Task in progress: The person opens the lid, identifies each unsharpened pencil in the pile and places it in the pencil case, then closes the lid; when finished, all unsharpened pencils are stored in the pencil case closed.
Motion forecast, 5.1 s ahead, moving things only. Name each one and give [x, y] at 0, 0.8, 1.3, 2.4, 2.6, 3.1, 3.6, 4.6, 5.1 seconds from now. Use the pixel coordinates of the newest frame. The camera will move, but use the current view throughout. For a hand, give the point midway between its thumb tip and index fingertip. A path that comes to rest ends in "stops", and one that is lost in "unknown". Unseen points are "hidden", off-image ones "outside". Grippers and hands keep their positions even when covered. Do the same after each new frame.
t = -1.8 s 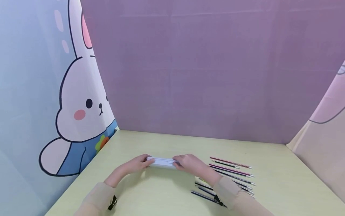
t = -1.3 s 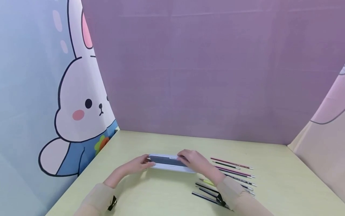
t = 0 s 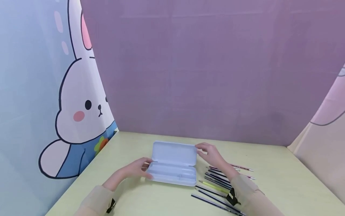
right hand: [194, 150] [193, 152] [191, 156] [191, 156] [193, 153] [204, 150] [219, 152] [241, 163] [241, 165]

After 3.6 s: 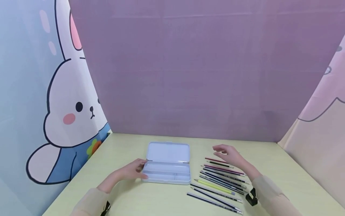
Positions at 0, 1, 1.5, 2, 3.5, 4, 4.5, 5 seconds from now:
red unsharpened pencil: [224, 163] [224, 163] [224, 162] [224, 163] [226, 161] [225, 157] [215, 156] [202, 154]
right hand: [213, 151] [234, 161] [234, 163] [235, 167] [238, 165] [235, 161] [225, 159] [213, 157]

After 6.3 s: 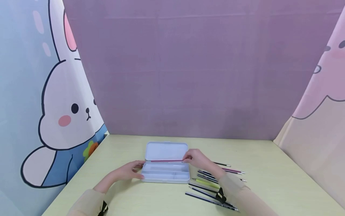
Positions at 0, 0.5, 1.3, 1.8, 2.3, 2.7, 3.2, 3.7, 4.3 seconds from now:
right hand: [182, 161] [179, 163] [177, 165] [176, 165] [176, 162] [182, 158] [196, 155] [211, 155] [227, 161]

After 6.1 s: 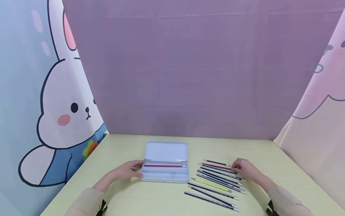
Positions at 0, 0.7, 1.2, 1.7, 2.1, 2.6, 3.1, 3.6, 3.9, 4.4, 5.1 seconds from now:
red unsharpened pencil: [222, 167] [220, 160] [211, 156] [200, 154] [191, 154] [178, 157] [168, 162] [166, 166] stops
right hand: [231, 171] [230, 164] [221, 159] [210, 157] [200, 156] [188, 159] [179, 162] [174, 165] [174, 166] stops

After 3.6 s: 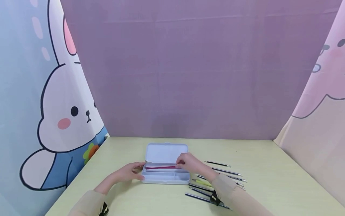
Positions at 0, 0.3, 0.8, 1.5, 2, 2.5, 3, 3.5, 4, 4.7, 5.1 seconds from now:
right hand: [175, 167] [174, 168] [174, 169] [174, 169] [174, 166] [181, 161] [192, 160] [205, 161] [218, 166] [229, 175] [231, 175]

